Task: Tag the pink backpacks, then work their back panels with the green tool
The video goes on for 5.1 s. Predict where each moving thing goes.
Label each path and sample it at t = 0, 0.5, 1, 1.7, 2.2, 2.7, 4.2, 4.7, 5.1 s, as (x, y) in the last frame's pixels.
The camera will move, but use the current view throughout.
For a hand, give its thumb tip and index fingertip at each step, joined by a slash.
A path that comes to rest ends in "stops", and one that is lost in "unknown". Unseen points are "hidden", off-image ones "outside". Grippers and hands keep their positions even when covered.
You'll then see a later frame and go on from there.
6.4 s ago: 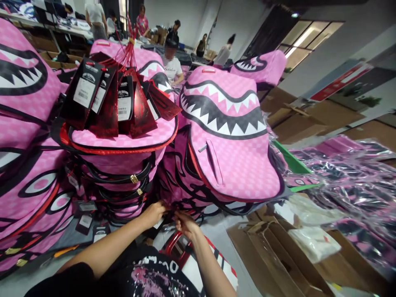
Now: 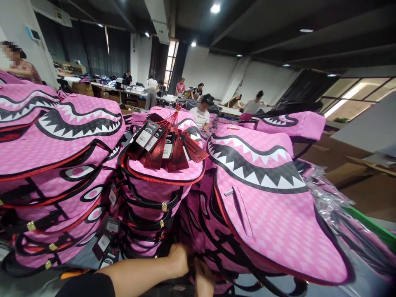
bunch of red and black hang tags: (166, 144) (166, 144) (166, 144) (168, 149) (171, 150) (160, 154) stops
red and black hang tag: hidden hidden hidden hidden (207, 159) hidden outside (187, 268) (197, 268)
right hand: (196, 257)/(195, 259) (193, 252)/(192, 256) (220, 233)/(213, 236) (179, 122)/(179, 122) (199, 121)/(205, 127) unknown

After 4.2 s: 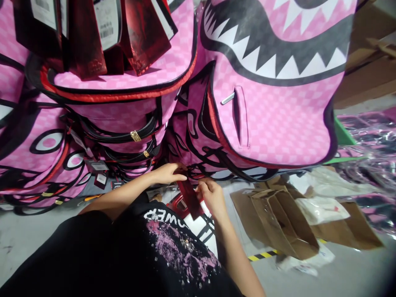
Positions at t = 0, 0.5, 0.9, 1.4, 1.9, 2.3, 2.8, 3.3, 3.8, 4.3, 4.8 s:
red and black hang tag: (190, 198) (177, 181) (184, 180) (185, 183) (183, 180) hidden hidden hidden hidden hidden hidden
left hand: (185, 178)/(187, 170) (175, 173)/(181, 165) (185, 173)/(187, 174) (188, 173)/(186, 173) (185, 169)/(185, 170) (189, 179)/(190, 181) (187, 177)/(188, 179) stops
right hand: (199, 181)/(197, 183) (196, 178)/(196, 178) (195, 180)/(196, 183) (193, 178)/(194, 179) (191, 177)/(192, 177) (194, 175)/(195, 176) (192, 173)/(191, 175) stops

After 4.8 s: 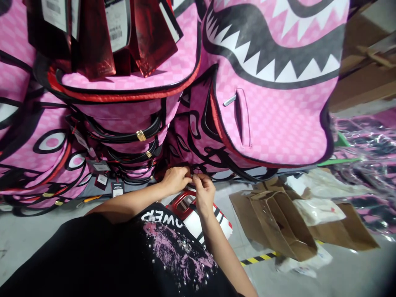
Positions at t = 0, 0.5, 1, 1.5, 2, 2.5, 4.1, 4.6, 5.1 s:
bunch of red and black hang tags: (105, 36) (105, 36) (105, 36) (105, 36) (105, 36) (105, 36) (126, 41) (145, 45) outside
left hand: (190, 178)/(190, 178) (189, 176)/(191, 176) (191, 176)/(192, 177) (192, 176)/(195, 175) (194, 175)/(200, 173) (195, 174)/(202, 172) outside outside unknown
right hand: (194, 175)/(193, 176) (195, 175)/(194, 175) (196, 173)/(195, 174) (198, 172)/(198, 172) (200, 171)/(199, 171) (201, 171)/(200, 171) unknown

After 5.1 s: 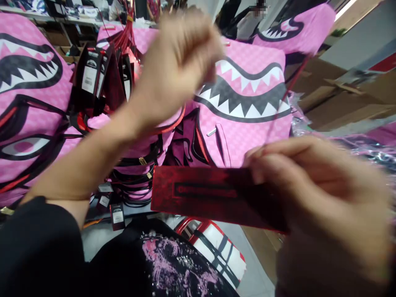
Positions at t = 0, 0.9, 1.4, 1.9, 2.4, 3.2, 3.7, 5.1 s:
red and black hang tag: (217, 196) hidden hidden (184, 196) (187, 197) hidden hidden hidden
left hand: (216, 45)/(208, 69) (188, 176)/(191, 177) (190, 181)/(193, 182) (182, 184)/(186, 177) (188, 184)/(191, 183) (198, 188)/(199, 190) (196, 188)/(195, 189) (194, 189)/(194, 189)
right hand: (256, 151)/(251, 160) (206, 187)/(208, 178) (218, 193)/(216, 193) (209, 193)/(206, 194) (207, 194)/(205, 194) (203, 183)/(203, 185) (201, 185)/(201, 188) (200, 187)/(200, 190)

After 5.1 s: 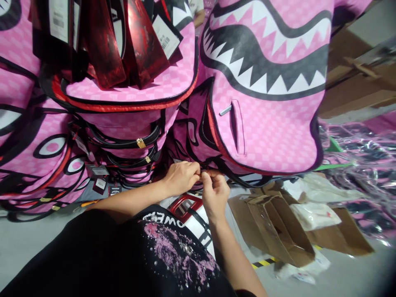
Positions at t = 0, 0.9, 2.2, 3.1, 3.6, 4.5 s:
left hand: (197, 174)/(197, 174) (199, 176)/(198, 177) (199, 175)/(196, 176) (188, 159)/(187, 165) (182, 155)/(180, 160) (164, 162)/(164, 165)
right hand: (205, 172)/(204, 175) (207, 174)/(206, 177) (204, 172)/(204, 174) (208, 168)/(216, 170) (200, 183)/(201, 182) (178, 177)/(181, 175)

